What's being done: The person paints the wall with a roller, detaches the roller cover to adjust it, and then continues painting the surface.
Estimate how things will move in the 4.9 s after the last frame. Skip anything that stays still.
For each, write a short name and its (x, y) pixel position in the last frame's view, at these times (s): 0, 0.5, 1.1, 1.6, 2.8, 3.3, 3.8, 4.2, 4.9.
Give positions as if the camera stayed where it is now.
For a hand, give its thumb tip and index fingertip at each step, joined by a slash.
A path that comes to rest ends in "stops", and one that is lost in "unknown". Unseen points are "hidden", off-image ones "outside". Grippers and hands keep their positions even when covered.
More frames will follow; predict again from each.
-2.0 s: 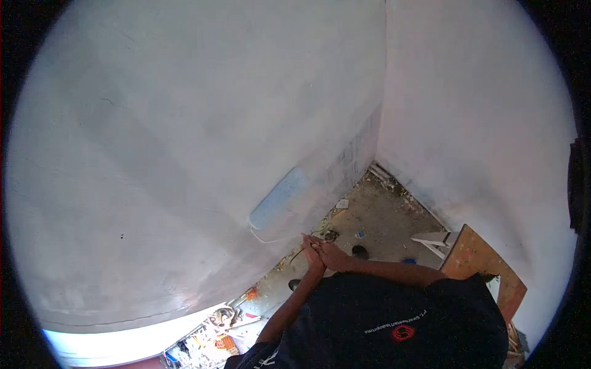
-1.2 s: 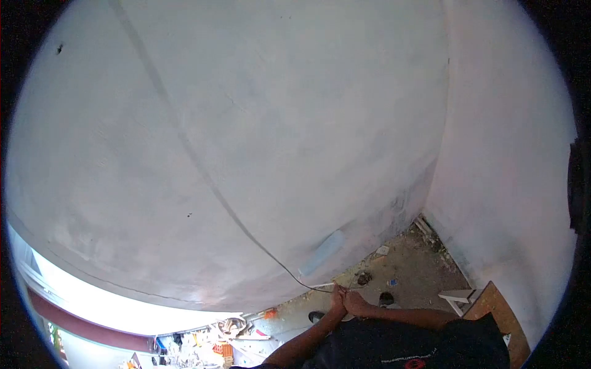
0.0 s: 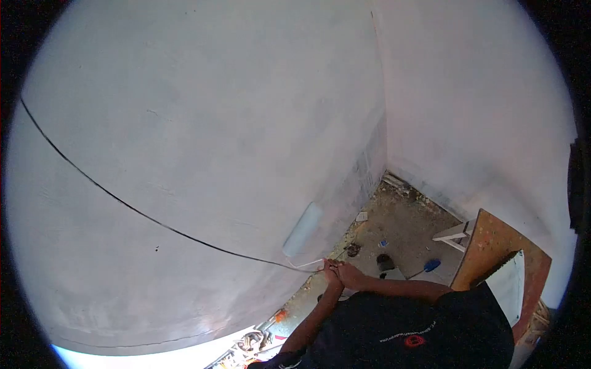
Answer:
light blue paint roller: (302, 231) (300, 232) (307, 228) (315, 223) (311, 215) (307, 214) (305, 216) (310, 218) (328, 244)
thin black cable: (148, 218) (148, 218) (148, 218) (148, 218) (148, 218) (148, 218) (148, 218) (148, 218) (232, 175)
left hand: (321, 260)/(332, 265) (317, 260)/(330, 265) (320, 260)/(334, 265) (333, 247)/(339, 254) (332, 245)/(342, 250) (330, 243)/(339, 247) (329, 242)/(341, 248) (336, 245)/(345, 248) (312, 261)/(315, 264)
right hand: (336, 274)/(331, 265) (335, 276)/(328, 267) (337, 275)/(330, 265) (344, 265)/(339, 255) (347, 262)/(343, 252) (345, 261)/(341, 253) (341, 262)/(334, 250) (345, 266)/(339, 255) (347, 256)/(358, 263)

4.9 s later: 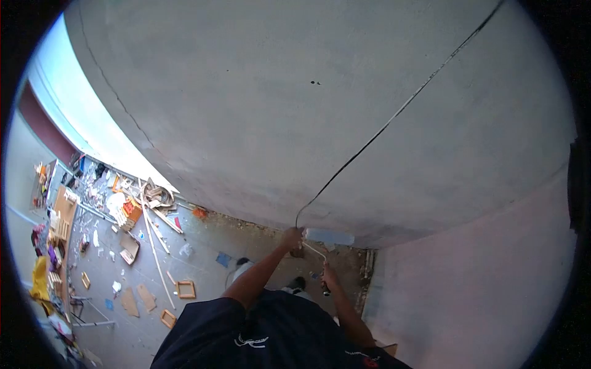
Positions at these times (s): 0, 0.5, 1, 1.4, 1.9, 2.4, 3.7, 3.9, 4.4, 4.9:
light blue paint roller: (328, 238) (269, 247) (235, 240) (253, 225) (306, 202) (318, 197) (318, 200) (317, 202) (312, 203) (320, 196)
thin black cable: (379, 134) (426, 206) (343, 186) (406, 319) (425, 168) stops
left hand: (307, 231)/(302, 235) (314, 255)/(321, 248) (297, 232)/(296, 232) (301, 282)/(308, 278) (283, 241)/(283, 247) (298, 250)/(304, 253) (303, 252)/(305, 253) (301, 258)/(303, 254) (299, 255)/(301, 254) (302, 249)/(305, 252)
right hand: (326, 260)/(322, 272) (277, 267)/(272, 281) (243, 259)/(239, 272) (254, 253)/(255, 263) (288, 247)/(286, 258) (297, 251)/(294, 254) (296, 251)/(293, 253) (295, 250)/(293, 252) (292, 252)/(292, 255) (297, 250)/(294, 253)

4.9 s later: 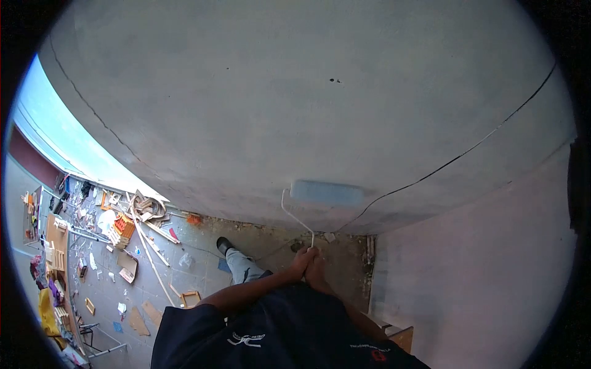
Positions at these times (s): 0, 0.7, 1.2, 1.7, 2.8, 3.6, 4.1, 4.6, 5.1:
light blue paint roller: (326, 194) (328, 189) (328, 190) (323, 193) (319, 205) (320, 195) (321, 192) stops
left hand: (315, 250)/(318, 253) (316, 251)/(318, 247) (311, 278)/(311, 277) (313, 276)/(311, 281) (308, 278)/(311, 283) (313, 273)/(310, 272) (313, 270)/(315, 270) (317, 268)/(320, 270) (312, 276)/(314, 273)
right hand: (310, 252)/(306, 255) (311, 247)/(304, 249) (309, 246)/(304, 255) (317, 238)/(310, 252) (310, 239)/(305, 254) (310, 237)/(305, 252) (309, 236)/(306, 253) (309, 235)/(306, 250) (302, 243)/(305, 241)

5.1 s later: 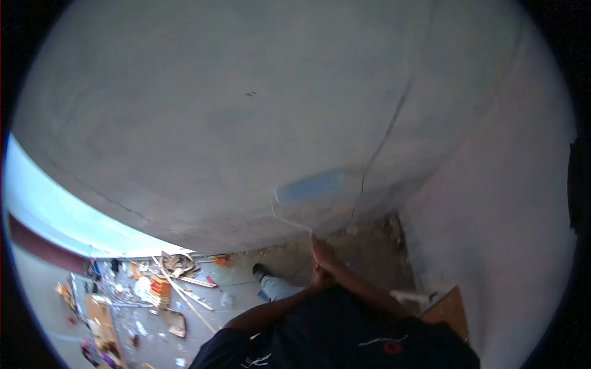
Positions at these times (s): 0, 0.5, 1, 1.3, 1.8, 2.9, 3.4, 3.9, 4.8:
light blue paint roller: (309, 188) (315, 205) (313, 199) (314, 208) (313, 205) (312, 211) (304, 194) (313, 205) (317, 187)
left hand: (330, 270)/(332, 267) (317, 261)/(327, 273) (322, 267)/(329, 274) (325, 268)/(333, 272) (329, 269)/(333, 270) (314, 262)/(315, 274) (315, 260)/(324, 274) (321, 264)/(332, 279) (334, 262)/(340, 276)
right hand: (310, 243)/(313, 239) (309, 241)/(313, 251) (311, 241)/(315, 251) (313, 243)/(317, 250) (314, 240)/(316, 254) (304, 244)/(308, 247) (306, 240)/(307, 248) (312, 245)/(317, 256) (318, 242)/(321, 242)

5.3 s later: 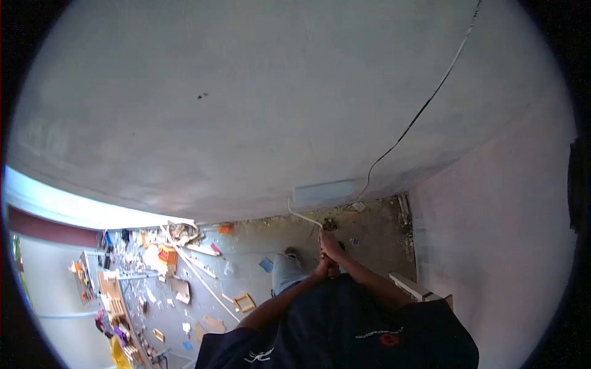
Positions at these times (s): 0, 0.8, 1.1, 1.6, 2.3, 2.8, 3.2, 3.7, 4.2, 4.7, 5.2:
light blue paint roller: (323, 194) (310, 198) (270, 206) (259, 201) (268, 197) (271, 194) (279, 189) (283, 198) (317, 196) (317, 192) (328, 189)
left hand: (329, 255)/(335, 266) (329, 276)/(327, 276) (301, 279)/(299, 279) (273, 272)/(265, 274) (278, 270)/(272, 275) (286, 267)/(282, 266) (289, 266)/(287, 262) (298, 269)/(297, 269) (330, 252)/(330, 257) (335, 265)/(337, 265) (348, 253)/(347, 254)
right hand: (318, 234)/(319, 241) (317, 233)/(317, 244) (280, 247)/(283, 258) (261, 231)/(263, 245) (266, 231)/(270, 244) (267, 230)/(272, 245) (270, 231)/(274, 247) (283, 230)/(287, 244) (317, 221)/(321, 236) (316, 226)/(319, 242) (327, 218)/(331, 234)

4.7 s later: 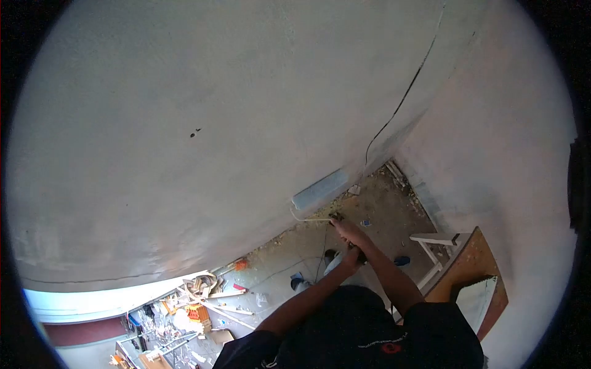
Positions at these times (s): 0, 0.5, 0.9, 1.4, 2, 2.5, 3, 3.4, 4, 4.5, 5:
light blue paint roller: (319, 191) (329, 184) (326, 190) (322, 200) (222, 264) (218, 258) (216, 248) (216, 246) (246, 247) (230, 247) (214, 252)
left hand: (366, 250)/(367, 249) (373, 233)/(373, 234) (365, 235)/(365, 235) (349, 246)/(349, 245) (277, 307)/(274, 307) (248, 302)/(248, 301) (254, 303)/(255, 304) (254, 304)/(256, 302) (268, 296)/(265, 294) (239, 300)/(238, 306) (229, 310)/(224, 314)
right hand: (333, 223)/(342, 236) (339, 211)/(349, 224) (335, 211)/(343, 224) (323, 222)/(328, 232) (245, 287)/(254, 296) (233, 277)/(239, 286) (230, 282)/(239, 292) (228, 287)/(231, 283) (245, 275)/(248, 274) (229, 288)/(231, 286) (211, 293)/(220, 292)

